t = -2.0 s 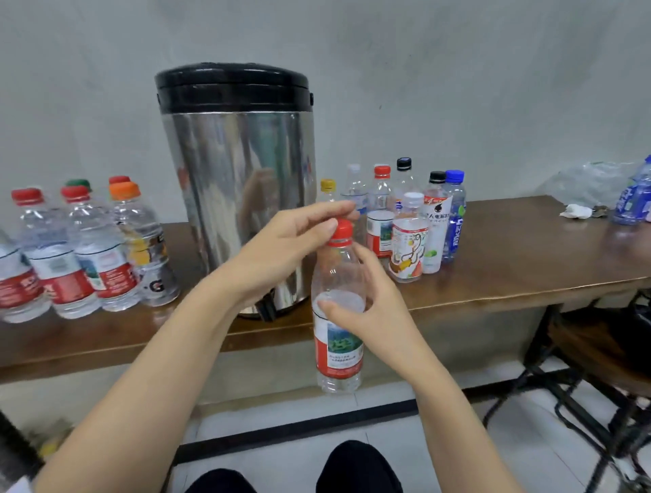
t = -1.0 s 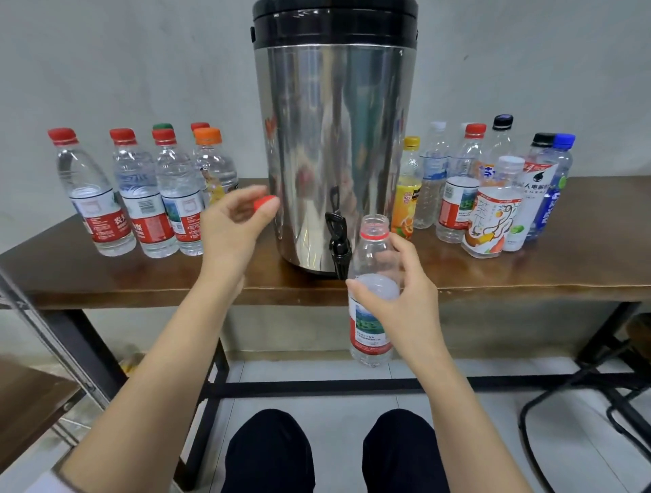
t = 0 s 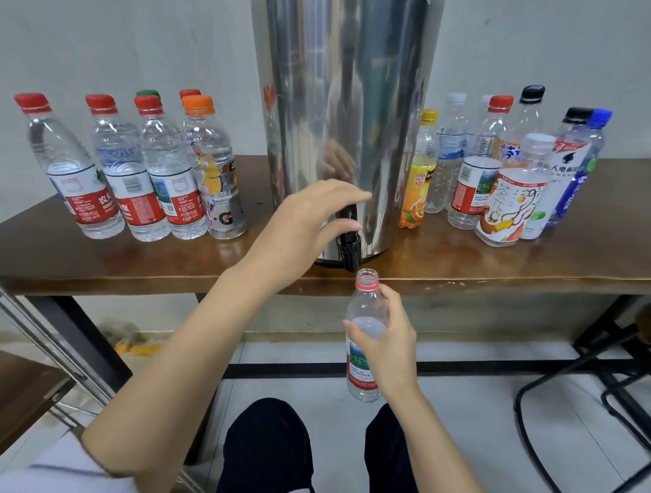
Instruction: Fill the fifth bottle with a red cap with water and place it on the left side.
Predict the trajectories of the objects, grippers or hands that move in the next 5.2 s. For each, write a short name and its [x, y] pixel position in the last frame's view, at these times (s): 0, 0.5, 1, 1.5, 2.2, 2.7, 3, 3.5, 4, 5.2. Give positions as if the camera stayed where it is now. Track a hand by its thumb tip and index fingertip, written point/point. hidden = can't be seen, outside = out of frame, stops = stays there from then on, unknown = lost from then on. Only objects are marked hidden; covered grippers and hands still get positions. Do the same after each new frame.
clear water bottle with red and white label: [366, 341] [353, 332] stops
black dispenser tap lever: [347, 212] [346, 217] [335, 244] [325, 239] stops
left hand: [355, 222]/[362, 190] [353, 229]/[354, 210] [343, 248]/[326, 248] [327, 243]/[332, 240] [312, 237]/[330, 234] stops
right hand: [344, 322]/[371, 284] [330, 320]/[356, 274] [328, 314]/[356, 272] [329, 313]/[358, 272] [329, 315]/[358, 273] [330, 320]/[360, 279] [330, 321]/[360, 279] [329, 317]/[357, 275] stops

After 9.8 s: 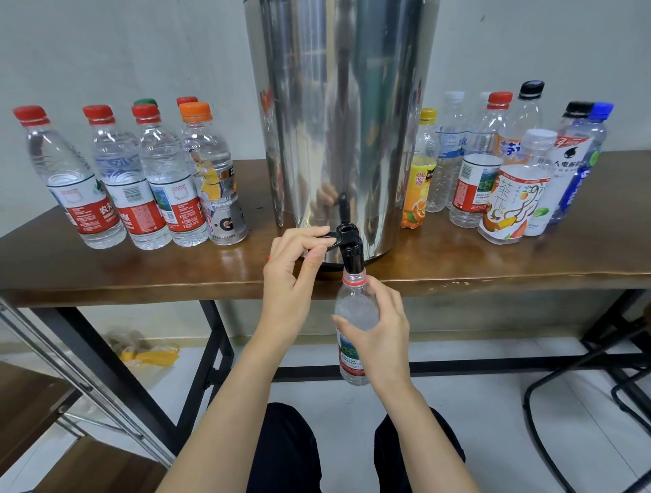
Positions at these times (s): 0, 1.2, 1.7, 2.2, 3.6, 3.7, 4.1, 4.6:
clear water bottle with red and white label: [355, 330] [357, 329] [357, 330] [352, 350] [294, 340] [286, 337] [234, 249] [81, 212]
red bottle cap: [274, 259] [274, 259] [274, 259] [290, 262] [275, 266] [267, 262] [215, 157] [24, 126]
black dispenser tap lever: [328, 240] [349, 214] stops
left hand: [318, 241]/[333, 239] [364, 215]/[361, 211] [271, 236]/[262, 222] [301, 264]/[292, 253] [304, 266]/[288, 231] [296, 257]/[283, 226] [267, 297]/[243, 241] [123, 230]/[61, 205]
right hand: [333, 319]/[359, 276] [333, 317]/[360, 277] [332, 317]/[360, 277] [327, 336]/[352, 292] [272, 321]/[289, 267] [265, 319]/[283, 263] [216, 233]/[242, 167] [185, 250]/[191, 228]

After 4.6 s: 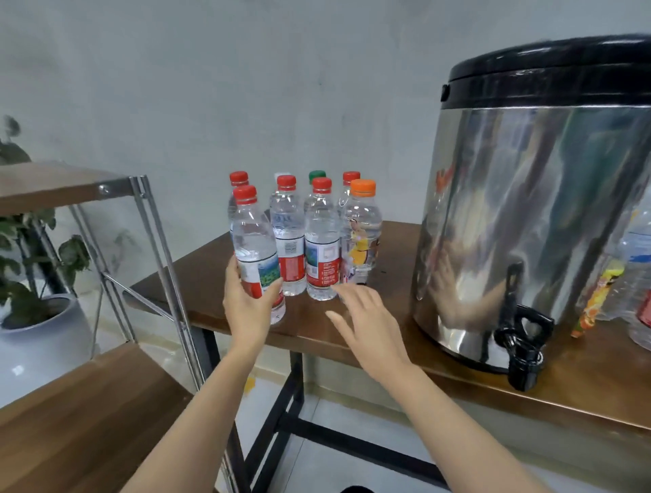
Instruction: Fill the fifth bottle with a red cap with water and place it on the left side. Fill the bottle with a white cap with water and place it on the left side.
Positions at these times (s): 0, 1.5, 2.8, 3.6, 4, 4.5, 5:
clear bottle with white and orange illustrated label: outside outside outside outside outside [636, 429] [614, 424]
white bottle cap: outside outside outside outside outside outside [645, 350]
left hand: [281, 280]/[244, 251] [495, 259]/[501, 237] outside outside outside outside outside
right hand: [329, 310]/[334, 288] [532, 347]/[529, 312] outside outside outside [615, 419]/outside [591, 415]/[644, 356]

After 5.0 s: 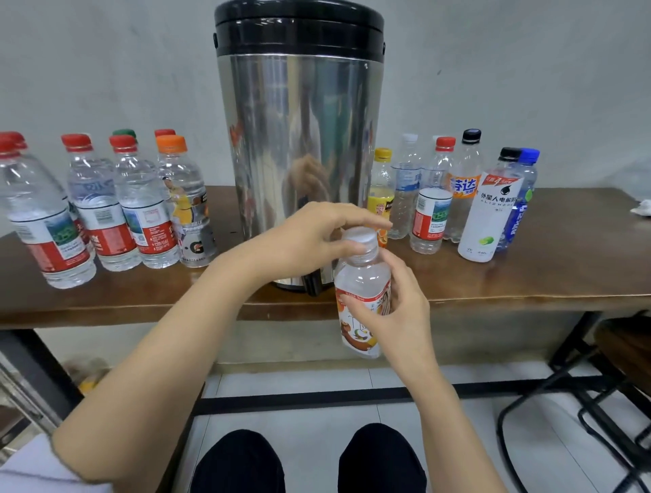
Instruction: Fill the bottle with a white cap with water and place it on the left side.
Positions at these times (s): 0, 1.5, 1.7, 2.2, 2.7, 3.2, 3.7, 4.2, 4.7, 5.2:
clear bottle with white and orange illustrated label: [363, 299] [358, 320] [352, 327] [338, 345] [317, 348] stops
black dispenser tap lever: [302, 240] [302, 240] [304, 238] [302, 236] [303, 240] [295, 265] [287, 273] [289, 262] stops
left hand: [366, 246]/[391, 221] [314, 219]/[319, 210] [308, 223]/[315, 214] [306, 235]/[312, 226] [308, 252]/[316, 230] [301, 264]/[285, 263] [301, 276]/[290, 274] [284, 269]/[291, 268] stops
right hand: [344, 296]/[372, 247] [341, 316]/[367, 274] [334, 323]/[362, 281] [321, 340]/[344, 297] [298, 345]/[322, 300] [297, 336]/[322, 294] stops

